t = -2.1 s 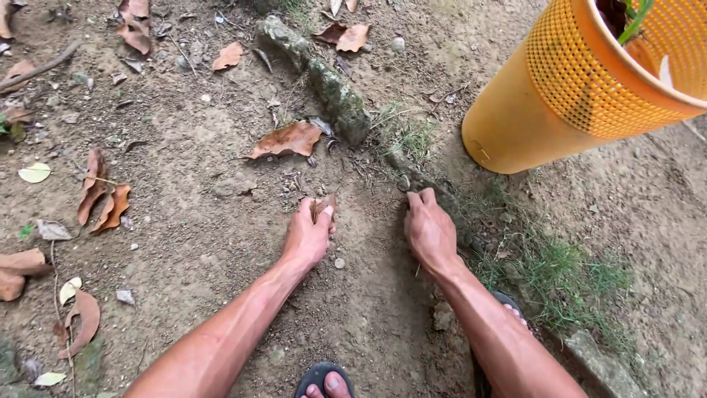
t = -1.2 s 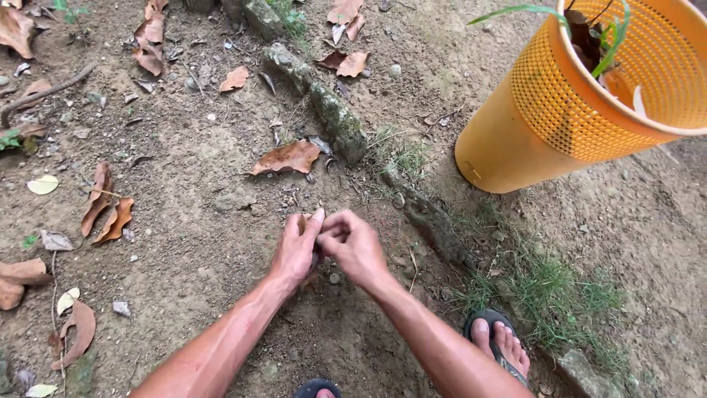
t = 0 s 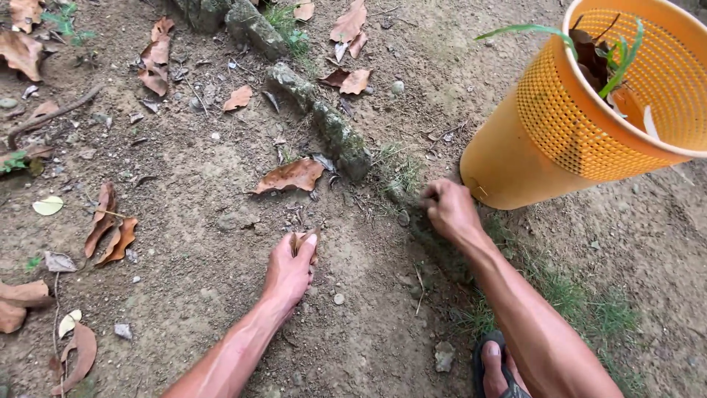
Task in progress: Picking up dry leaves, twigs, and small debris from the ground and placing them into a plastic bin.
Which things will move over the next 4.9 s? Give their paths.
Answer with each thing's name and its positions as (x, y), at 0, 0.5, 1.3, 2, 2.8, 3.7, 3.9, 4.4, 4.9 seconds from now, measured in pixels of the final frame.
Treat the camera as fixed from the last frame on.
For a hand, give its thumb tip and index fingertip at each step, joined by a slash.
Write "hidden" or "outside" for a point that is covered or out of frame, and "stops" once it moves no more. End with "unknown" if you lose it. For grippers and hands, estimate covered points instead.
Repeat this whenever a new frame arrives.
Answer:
bunch of dry leaf bits, twigs and grass: (300, 242) (298, 245) (288, 252) (283, 273) (267, 260) (228, 260) (224, 263) (260, 269) (257, 263)
large brown dry leaf: (292, 176) (292, 176) (292, 176) (292, 176) (302, 183) (257, 280) (251, 291) (282, 297) (278, 303)
left hand: (312, 240)/(312, 243) (309, 243)/(311, 246) (300, 252)/(302, 252) (260, 233)/(278, 244) (263, 255)/(269, 256) (253, 259)/(254, 259) (248, 265)/(240, 258) (272, 258)/(276, 268) (274, 258)/(277, 268)
right hand: (434, 199)/(425, 196) (417, 186)/(412, 185) (398, 190)/(397, 201) (288, 285)/(279, 230) (308, 220)/(307, 199) (309, 223)/(317, 194) (315, 222)/(309, 209) (281, 272)/(283, 267) (297, 255)/(291, 249)

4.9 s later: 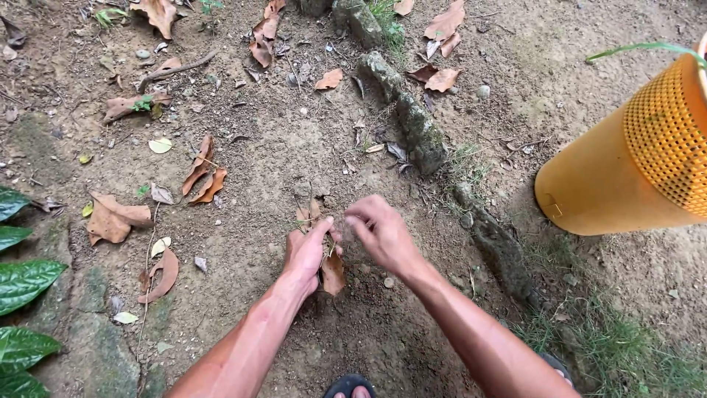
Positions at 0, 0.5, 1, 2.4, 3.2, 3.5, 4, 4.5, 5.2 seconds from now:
bunch of dry leaf bits, twigs and grass: (314, 224) (311, 225) (313, 222) (305, 223) (295, 233) (290, 229) (311, 178) (625, 24) (679, 74)
large brown dry leaf: (330, 263) (333, 268) (342, 251) (330, 263) (322, 272) (320, 271) (337, 231) (584, 108) (677, 64)
small grey dry leaf: (395, 150) (400, 159) (343, 224) hidden hidden hidden hidden hidden hidden
left hand: (330, 221)/(330, 232) (336, 227)/(334, 239) (337, 218)/(336, 224) (326, 220)/(327, 228) (318, 223)/(297, 242) (315, 221)/(299, 237) (336, 175)/(327, 173) (655, 43)/(622, 45) (636, 80)/(650, 52)
right hand: (355, 220)/(349, 215) (400, 172)/(396, 168) (354, 234)/(348, 227) (361, 220)/(349, 203) (358, 136)/(360, 131) (357, 143)/(351, 146) (382, 173)/(374, 170) outside/(686, 52) (650, 121)/(638, 111)

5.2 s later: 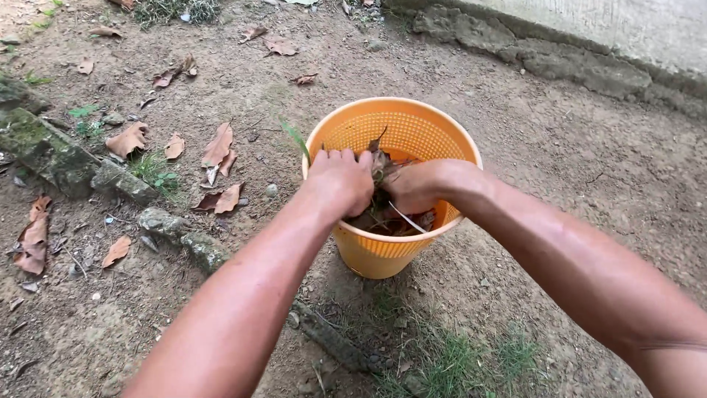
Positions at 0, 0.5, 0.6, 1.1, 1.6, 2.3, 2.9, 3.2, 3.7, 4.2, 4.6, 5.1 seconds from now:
bunch of dry leaf bits, twigs and grass: (379, 177) (378, 190) (392, 187) (373, 223) hidden hidden hidden hidden hidden hidden hidden hidden
large brown dry leaf: (381, 166) (375, 168) (387, 165) (371, 192) (371, 192) hidden hidden hidden hidden hidden hidden hidden
small pale narrow leaf: (216, 344) (216, 344) (216, 344) (216, 344) (216, 344) (216, 344) (216, 344) (198, 322) (169, 288) hidden hidden hidden
orange-tan lobed dry leaf: (229, 198) (229, 198) (229, 198) (229, 198) (229, 198) (229, 198) (229, 198) (229, 198) (229, 198) (229, 198) (232, 214) (157, 265)
dark brown dry leaf: (208, 201) (208, 201) (208, 201) (208, 201) (208, 201) (208, 201) (208, 201) (208, 201) (208, 201) (208, 201) (221, 207) (146, 252)
left hand: (355, 190)/(361, 162) (379, 216)/(357, 166) (385, 209)/(363, 151) (325, 197)/(313, 171) (159, 299)/(150, 285) (153, 344)/(162, 341) (206, 348)/(193, 335) (216, 348)/(206, 343) (167, 290)/(171, 284) (170, 267)/(190, 265) (173, 269)/(190, 268) (154, 276)/(181, 267)
right hand: (392, 210)/(390, 199) (409, 208)/(417, 201) (408, 206)/(420, 201) (382, 130)/(367, 127) (248, 283)/(255, 266) (203, 308)/(206, 300) (210, 303)/(207, 300) (191, 284)/(188, 279) (170, 278)/(170, 275) (215, 220)/(202, 212) (244, 206)/(239, 206) (179, 248)/(177, 246)

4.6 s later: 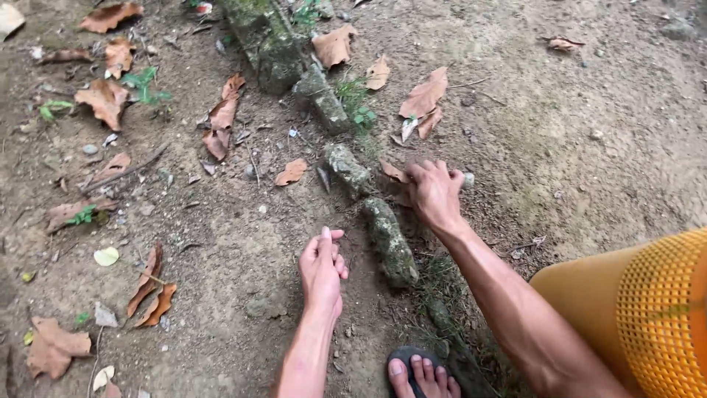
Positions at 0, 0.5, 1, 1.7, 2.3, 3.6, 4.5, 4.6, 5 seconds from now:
orange-tan lobed dry leaf: (407, 190) (339, 249) (322, 258) (273, 301) (275, 287) (259, 314) (314, 287) (320, 282) (329, 278)
dark brown dry leaf: (393, 172) (326, 222) (317, 247) (248, 300) (267, 286) (251, 316) hidden hidden hidden
small orange dry leaf: (292, 172) (292, 172) (292, 172) (292, 172) (292, 172) hidden (307, 282) (313, 276) (321, 272)
narrow grey curled leaf: (324, 178) (324, 178) (324, 178) (312, 171) (291, 285) hidden hidden hidden hidden
thin pale twig: hidden hidden hidden hidden hidden hidden (326, 296) (332, 291) (336, 286)
left hand: (325, 231)/(340, 235) (314, 242)/(341, 239) (293, 252)/(310, 246) (260, 282)/(263, 281) (277, 268)/(284, 270) (264, 294)/(272, 301) (320, 266)/(328, 276) (326, 262)/(335, 271) (336, 260)/(342, 265)
right hand: (416, 180)/(407, 175) (352, 223)/(348, 216) (342, 246)/(341, 245) (322, 183)/(321, 181) (294, 245)/(286, 250) (267, 208)/(289, 202) (392, 247)/(388, 236) (428, 234)/(404, 214) (427, 236)/(420, 233)

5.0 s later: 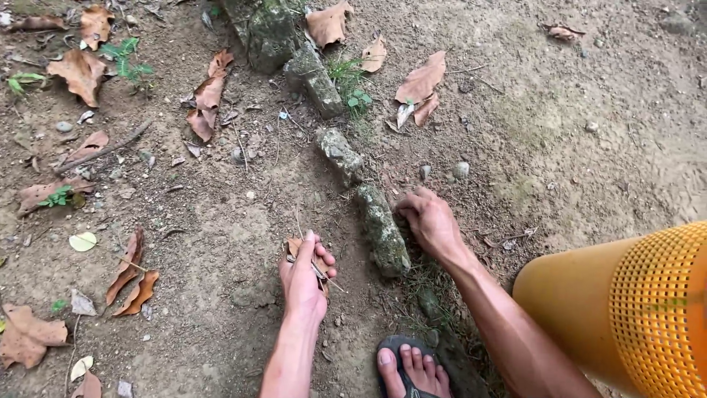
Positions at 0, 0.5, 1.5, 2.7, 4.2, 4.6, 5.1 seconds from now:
orange-tan lobed dry leaf: (303, 252) (340, 232) (362, 231) (343, 240) (331, 230) (128, 199) hidden
small orange dry leaf: (295, 247) (335, 230) (353, 229) (331, 236) (335, 222) (163, 178) hidden
thin pale twig: (312, 261) (346, 210) (376, 246) (367, 248) (352, 241) hidden hidden
left hand: (311, 234)/(317, 240) (352, 218)/(360, 229) (376, 218)/(384, 225) (346, 219)/(357, 227) (337, 214)/(346, 223) (157, 186)/(160, 208) (42, 247)/(47, 256)
right hand: (403, 209)/(397, 207) (373, 239)/(366, 225) (462, 228)/(454, 220) (418, 220)/(427, 206) (353, 228)/(354, 222) (172, 209)/(156, 182) (157, 227)/(160, 225)

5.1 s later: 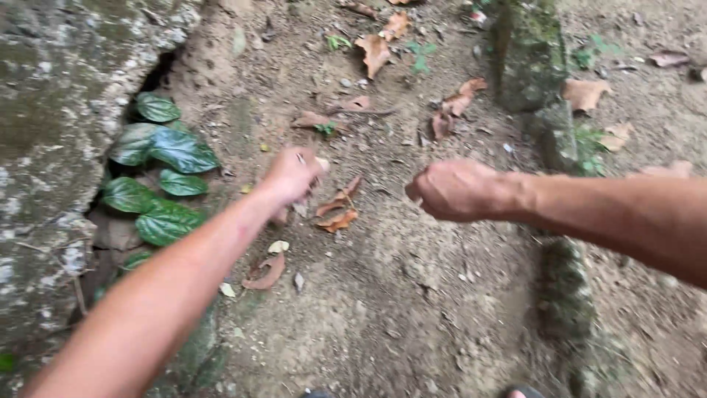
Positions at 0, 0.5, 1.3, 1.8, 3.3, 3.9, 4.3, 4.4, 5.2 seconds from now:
bright orange curled leaf: (338, 221) (338, 221) (343, 228) (305, 219) hidden hidden hidden hidden hidden
long thin twig: hidden hidden hidden hidden (228, 299) (217, 333) hidden hidden hidden
left hand: (329, 167)/(324, 174) (327, 206)/(323, 207) (308, 211)/(302, 203) (311, 202)/(306, 204) (213, 252)/(202, 252) (232, 271)/(223, 270) (250, 271)/(243, 262) (244, 271)/(238, 265) (232, 283)/(224, 278)
right hand: (425, 198)/(419, 197) (376, 212)/(375, 214) (358, 230)/(348, 220) (306, 229)/(305, 224) (235, 271)/(232, 271) (269, 277)/(261, 282) (247, 258)/(246, 255) (249, 247)/(249, 245) (249, 288)/(253, 282)

